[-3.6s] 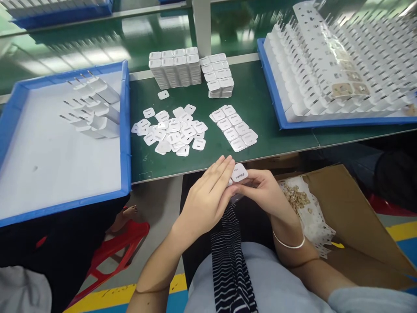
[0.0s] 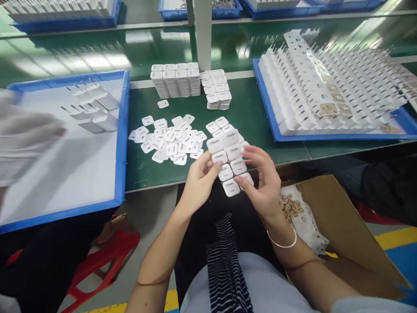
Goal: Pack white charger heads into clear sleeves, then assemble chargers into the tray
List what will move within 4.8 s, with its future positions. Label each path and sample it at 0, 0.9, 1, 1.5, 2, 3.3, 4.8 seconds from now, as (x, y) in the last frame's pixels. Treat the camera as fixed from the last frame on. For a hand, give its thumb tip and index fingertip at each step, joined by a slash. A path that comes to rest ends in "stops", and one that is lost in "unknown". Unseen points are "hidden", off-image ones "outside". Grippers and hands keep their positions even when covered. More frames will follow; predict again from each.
clear film sheet with white labels: (229, 163) (225, 185) (227, 185) (222, 189) (237, 190) (233, 189) (242, 181)
left hand: (225, 160)/(229, 151) (231, 195)/(232, 174) (228, 192)/(233, 179) (217, 174)/(223, 175) (166, 132)/(168, 142) (231, 203)/(231, 175) (181, 137)/(175, 142)
right hand: (234, 179)/(242, 155) (224, 195)/(220, 189) (223, 196)/(219, 191) (222, 199)/(219, 193) (237, 194)/(235, 187) (225, 201)/(219, 197) (246, 173)/(242, 172)

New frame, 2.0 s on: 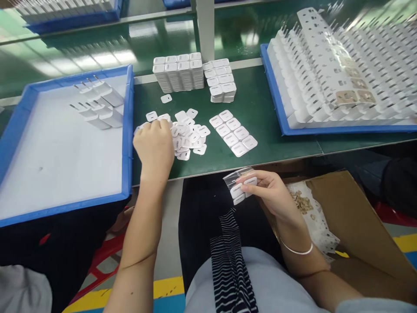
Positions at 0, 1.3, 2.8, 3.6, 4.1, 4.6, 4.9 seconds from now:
clear film sheet with white labels: (240, 185) (235, 185) (246, 176) (233, 194) (228, 189) (225, 189) (236, 187)
left hand: (168, 127)/(171, 137) (233, 199)/(234, 170) (183, 132)/(178, 137) (219, 184)/(235, 182) (234, 194)/(233, 169) (215, 171)/(228, 177) (178, 170)/(187, 156)
right hand: (240, 189)/(238, 182) (227, 196)/(222, 192) (250, 168)/(245, 167) (236, 199)/(231, 187) (231, 192)/(229, 193) (227, 197)/(225, 198) (234, 188)/(233, 189)

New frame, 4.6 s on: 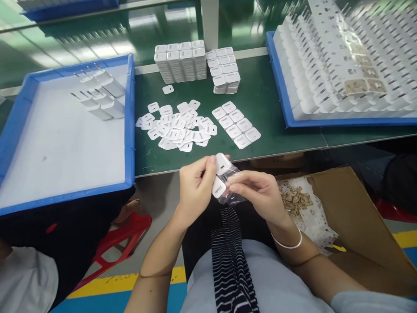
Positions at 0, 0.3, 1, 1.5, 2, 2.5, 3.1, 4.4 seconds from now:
clear film sheet with white labels: (226, 180) (237, 178) (232, 182) (233, 181) (236, 186) (236, 188) (236, 179) (233, 185)
left hand: (217, 161)/(230, 168) (180, 159)/(189, 145) (223, 174)/(228, 183) (207, 164)/(213, 150) (222, 181)/(231, 165) (226, 182)/(236, 176) (197, 156)/(200, 171) (228, 181)/(231, 170)
right hand: (228, 187)/(226, 187) (235, 178)/(235, 179) (232, 183)/(229, 180) (235, 183)/(228, 168) (235, 187)/(226, 179) (233, 190)/(227, 185) (237, 182)/(231, 175) (238, 183)/(228, 194)

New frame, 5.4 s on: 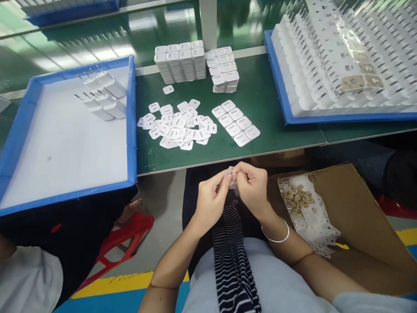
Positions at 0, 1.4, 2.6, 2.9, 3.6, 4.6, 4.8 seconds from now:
clear film sheets with white labels: (236, 123) (236, 123) (234, 149) (234, 161) (233, 173) (236, 176) (237, 175)
left hand: (231, 178)/(236, 170) (171, 137)/(170, 122) (223, 146)/(213, 120) (224, 151)/(224, 134) (227, 166)/(230, 148) (230, 162)/(235, 153) (232, 161)/(235, 153)
right hand: (239, 174)/(235, 182) (271, 182)/(277, 188) (231, 169)/(239, 138) (232, 165)/(230, 152) (226, 171)/(230, 171) (228, 167)/(231, 172) (229, 166)/(231, 170)

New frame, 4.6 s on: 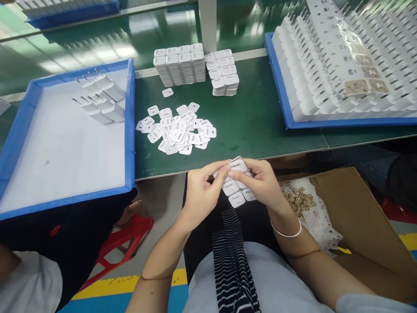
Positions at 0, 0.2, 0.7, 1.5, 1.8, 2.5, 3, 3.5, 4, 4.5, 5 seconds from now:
clear film sheets with white labels: (237, 182) (237, 181) (235, 185) (232, 187) (240, 193) (231, 183) (226, 183) (229, 185) (229, 185) (226, 188) (230, 189)
left hand: (230, 168)/(235, 159) (232, 167)/(235, 159) (227, 166)/(229, 175) (215, 150)/(199, 175) (159, 120)/(167, 131) (218, 178)/(232, 163) (224, 185)/(224, 167) (226, 180)/(232, 170) (229, 178)/(231, 175) (216, 166)/(218, 183) (219, 168)/(226, 181)
right hand: (228, 173)/(231, 178) (229, 172)/(231, 176) (227, 177)/(230, 182) (226, 185)/(227, 184) (236, 189)/(235, 188) (224, 183)/(224, 180) (220, 186)/(221, 184) (224, 183)/(226, 187) (222, 183)/(222, 185) (220, 192)/(226, 197) (224, 194)/(227, 194)

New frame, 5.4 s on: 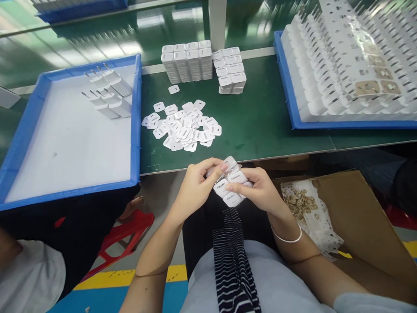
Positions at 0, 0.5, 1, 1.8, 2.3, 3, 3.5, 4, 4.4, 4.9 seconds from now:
clear film sheets with white labels: (231, 183) (237, 179) (231, 174) (231, 176) (235, 178) (232, 182) (232, 187) (235, 191) (231, 187) (228, 184)
left hand: (227, 167)/(229, 172) (166, 121)/(173, 121) (191, 127)/(188, 112) (234, 183)/(235, 155) (235, 179)/(242, 165) (236, 170)/(237, 171) (231, 159)/(227, 161) (179, 117)/(184, 118) (200, 115)/(192, 121) (198, 129)/(201, 116)
right hand: (225, 189)/(231, 191) (235, 184)/(234, 180) (226, 179)/(227, 173) (227, 178)/(225, 177) (231, 176)/(231, 180) (226, 184)/(227, 187) (225, 185)/(227, 186) (231, 197)/(231, 196) (224, 192)/(229, 194) (224, 185)/(226, 191)

